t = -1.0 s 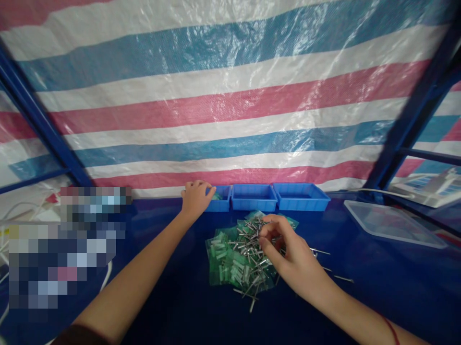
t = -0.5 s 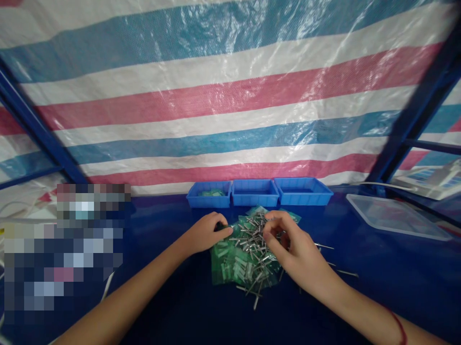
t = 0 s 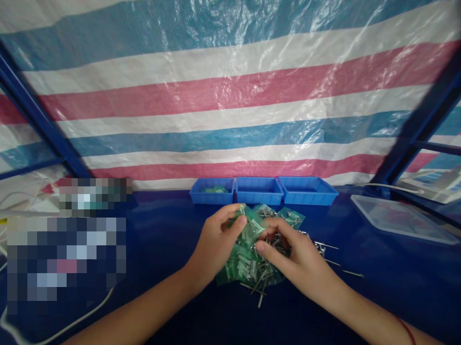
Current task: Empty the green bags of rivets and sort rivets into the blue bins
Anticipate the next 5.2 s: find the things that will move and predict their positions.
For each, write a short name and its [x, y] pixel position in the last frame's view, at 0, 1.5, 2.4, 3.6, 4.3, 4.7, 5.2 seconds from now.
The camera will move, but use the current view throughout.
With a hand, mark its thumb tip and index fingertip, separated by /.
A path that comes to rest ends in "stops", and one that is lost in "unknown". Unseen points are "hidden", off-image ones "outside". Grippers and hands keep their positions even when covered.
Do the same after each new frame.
small green plastic bag: [251, 226] [253, 230] [215, 188] [212, 189] [212, 189] [212, 189] hidden
small green plastic bag: [223, 245] [223, 245] [223, 245] [229, 222] [243, 235] [251, 235] [210, 181]
left hand: [246, 216]/[246, 208] [265, 234]/[266, 236] [220, 188]/[216, 181] [236, 224]/[233, 223] [258, 237]/[259, 243] [259, 245]/[260, 250] [208, 178]/[203, 173]
right hand: [260, 243]/[260, 236] [267, 239]/[274, 252] [280, 225]/[280, 217] [262, 242]/[263, 241] [269, 257]/[257, 249] [262, 246]/[269, 260] [271, 231]/[267, 225]

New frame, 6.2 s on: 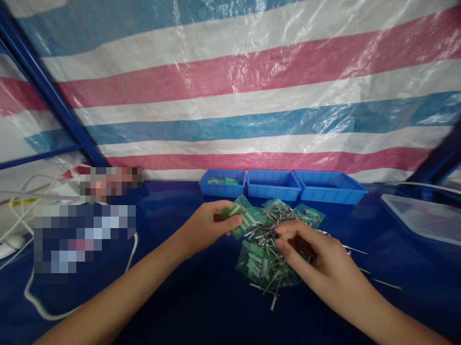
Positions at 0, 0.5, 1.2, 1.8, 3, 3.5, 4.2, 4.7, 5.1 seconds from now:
small green plastic bag: [241, 216] [272, 236] [270, 247] [237, 176] [228, 180] stops
small green plastic bag: [251, 260] [251, 260] [251, 260] [251, 260] [251, 260] [252, 256] [267, 237] [261, 235] [271, 230]
left hand: [245, 220]/[240, 221] [260, 214]/[268, 229] [264, 249]/[278, 252] [239, 177]/[237, 172] [248, 231]/[248, 232] [253, 258]/[248, 245] [266, 236]/[263, 230] [268, 232]/[267, 236] [274, 237]/[275, 238]
right hand: [280, 243]/[276, 237] [287, 248]/[283, 248] [282, 233]/[283, 248] [291, 224]/[292, 218] [282, 233]/[281, 227] [278, 248]/[270, 251] [273, 247]/[273, 250] [283, 243]/[274, 227] [278, 241]/[283, 250]

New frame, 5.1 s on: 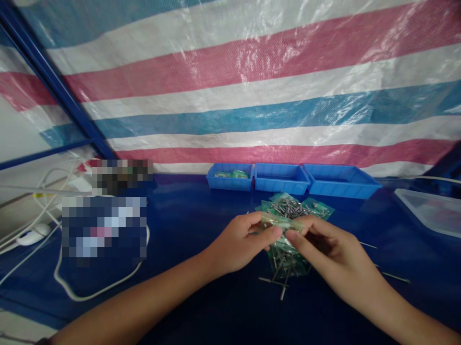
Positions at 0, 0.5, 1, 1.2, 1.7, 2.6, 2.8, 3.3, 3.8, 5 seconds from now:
small green plastic bag: [281, 223] [236, 172] [237, 173] [237, 173] [237, 173] [237, 173] hidden hidden hidden hidden
small green plastic bag: hidden [266, 210] [264, 206] [259, 200] [282, 217] [283, 217] [255, 177] [234, 173] stops
small green plastic bag: hidden hidden hidden hidden [260, 208] [260, 208] [260, 208] [260, 208] [256, 205] [279, 213]
left hand: [284, 230]/[285, 230] [236, 164]/[233, 161] [266, 203]/[264, 206] [252, 191]/[249, 196] [285, 227]/[283, 229] [275, 214]/[274, 196] [247, 177]/[248, 169] [261, 203]/[262, 198] [256, 206]/[252, 205] [278, 217]/[278, 217]
right hand: [289, 233]/[293, 242] [301, 217]/[298, 213] [299, 218]/[296, 225] [299, 220]/[296, 227] [289, 229]/[303, 243] [295, 221]/[297, 206] [301, 219]/[301, 200] [301, 217]/[303, 203] [297, 220]/[298, 208] [300, 218]/[298, 210]

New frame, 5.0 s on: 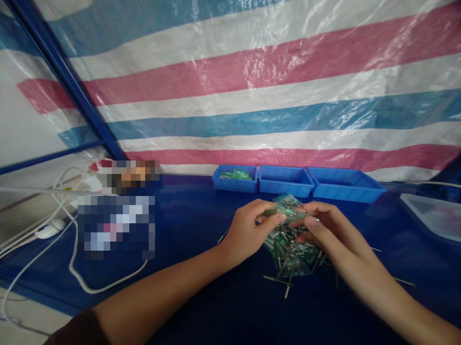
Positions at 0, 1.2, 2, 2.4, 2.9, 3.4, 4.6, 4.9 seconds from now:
small green plastic bag: [285, 212] [246, 173] hidden hidden hidden hidden hidden hidden
small green plastic bag: hidden [293, 201] [294, 217] [292, 222] [292, 221] [239, 169] [238, 173] [238, 173]
small green plastic bag: [266, 236] [266, 236] [266, 236] [266, 236] [266, 236] [266, 236] [265, 222] [267, 210]
left hand: [283, 217]/[283, 217] [284, 198]/[278, 204] [301, 224]/[291, 220] [291, 225]/[295, 226] [294, 225]/[297, 220] [237, 168]/[236, 165] [258, 213]/[255, 220] [259, 204]/[255, 209]
right hand: [304, 217]/[302, 211] [316, 206]/[317, 204] [293, 233]/[302, 242] [313, 207]/[294, 222] [296, 228]/[295, 216] [299, 223]/[299, 212] [292, 238]/[288, 245] [291, 234]/[288, 231]

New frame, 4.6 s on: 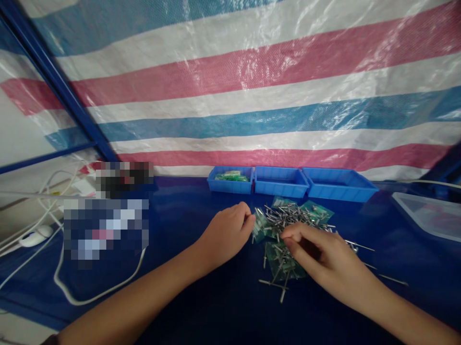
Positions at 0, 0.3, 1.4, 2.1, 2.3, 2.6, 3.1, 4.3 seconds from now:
small green plastic bag: [260, 224] [261, 213] [286, 237] [244, 177] [238, 173] [236, 174] [232, 176] [232, 176]
small green plastic bag: [317, 213] [317, 213] [317, 213] [317, 213] [317, 213] [317, 213] [311, 208] [287, 220]
left hand: [253, 216]/[250, 223] [253, 206]/[250, 212] [277, 236]/[294, 234] [238, 177]/[239, 170] [233, 165]/[231, 162] [252, 183]/[252, 179] [315, 299]/[317, 257] [280, 220]/[282, 222]
right hand: [286, 241]/[283, 248] [286, 237]/[283, 233] [297, 221]/[282, 226] [311, 208]/[301, 207] [323, 196]/[318, 200] [325, 201]/[321, 203] [316, 207]/[318, 211] [291, 241]/[293, 236]

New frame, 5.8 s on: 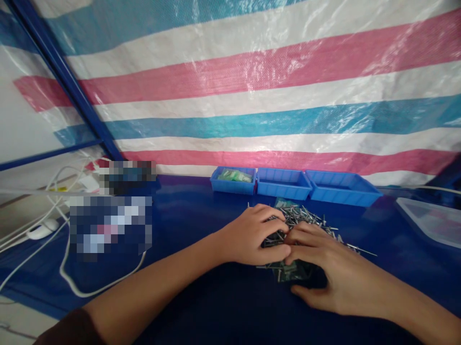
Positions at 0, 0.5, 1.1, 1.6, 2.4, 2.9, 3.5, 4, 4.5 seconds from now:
small green plastic bag: [290, 267] [280, 246] [283, 230] [291, 231] [284, 223] [238, 171] [231, 176] stops
left hand: [291, 257]/[289, 237] [290, 274]/[289, 233] [283, 239]/[281, 228] [280, 227]/[283, 225] [282, 228]/[275, 213] [236, 168]/[232, 162] [275, 194]/[274, 190] [297, 229]/[296, 219] [291, 231]/[286, 217]
right hand: [297, 276]/[290, 272] [291, 255]/[287, 258] [297, 225]/[296, 232] [296, 243]/[291, 235] [291, 243]/[281, 223] [295, 235]/[292, 218] [297, 233]/[299, 214] [296, 236]/[297, 215] [291, 241]/[288, 233]

